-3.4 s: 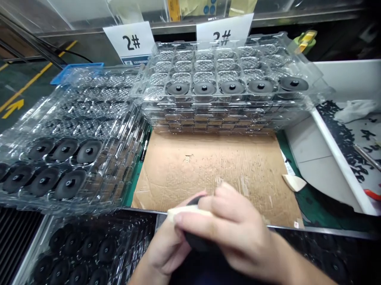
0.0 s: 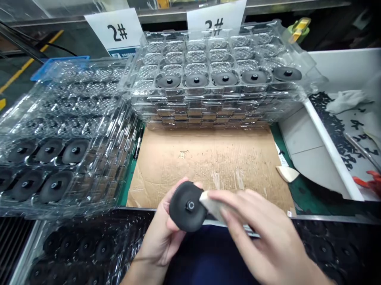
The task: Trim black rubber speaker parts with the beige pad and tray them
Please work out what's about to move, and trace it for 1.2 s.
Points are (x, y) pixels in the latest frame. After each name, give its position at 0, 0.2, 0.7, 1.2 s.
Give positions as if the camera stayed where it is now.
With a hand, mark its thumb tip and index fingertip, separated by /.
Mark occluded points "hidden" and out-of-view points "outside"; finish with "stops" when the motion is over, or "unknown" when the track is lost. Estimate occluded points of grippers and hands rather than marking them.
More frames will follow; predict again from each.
black rubber speaker part: (189, 207) (192, 212) (199, 228) (206, 246)
beige trimming pad: (214, 207) (192, 217) (231, 193) hidden
left hand: (181, 220)/(185, 183) (187, 212)/(195, 188) (199, 237)/(203, 198) (209, 231)/(220, 210)
right hand: (222, 220)/(202, 203) (211, 230)/(183, 223) (235, 198)/(227, 184) (229, 254)/(195, 238)

